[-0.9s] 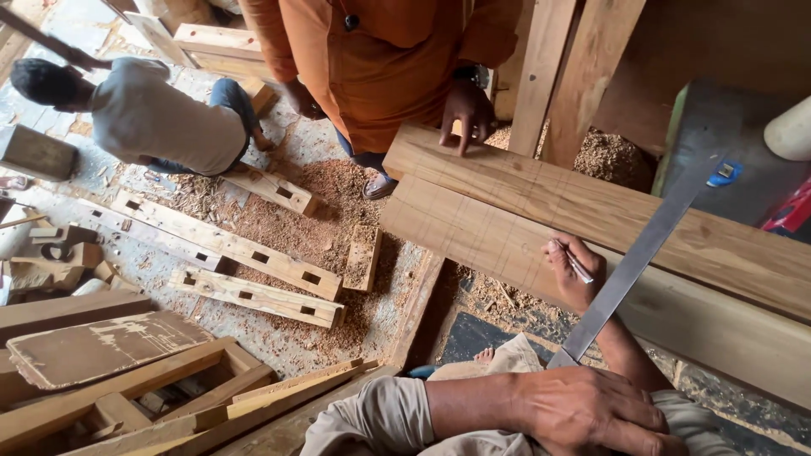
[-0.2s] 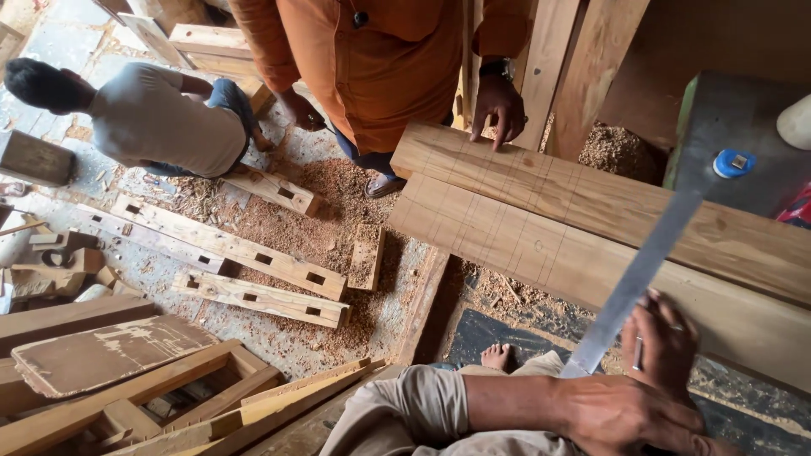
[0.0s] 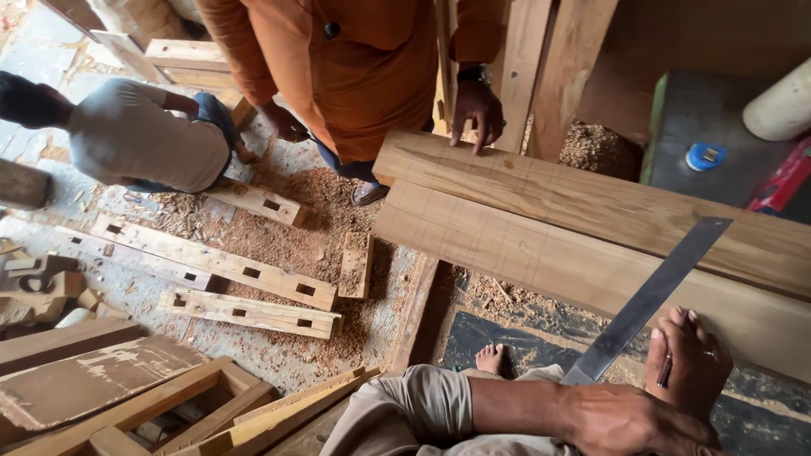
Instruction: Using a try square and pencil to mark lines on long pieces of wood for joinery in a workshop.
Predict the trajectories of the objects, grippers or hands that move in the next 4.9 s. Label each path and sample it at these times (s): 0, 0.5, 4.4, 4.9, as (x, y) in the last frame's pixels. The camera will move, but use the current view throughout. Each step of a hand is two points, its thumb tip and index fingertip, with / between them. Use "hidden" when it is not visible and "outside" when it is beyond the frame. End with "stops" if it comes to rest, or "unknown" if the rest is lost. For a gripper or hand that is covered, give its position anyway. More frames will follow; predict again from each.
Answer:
steel try square: (642, 307) (715, 336) hidden hidden
pencil: (665, 369) (703, 399) hidden hidden
left hand: outside outside (489, 193)/(464, 181) (484, 189)/(457, 177)
right hand: (655, 329)/(661, 323) (692, 368)/(703, 354) unknown

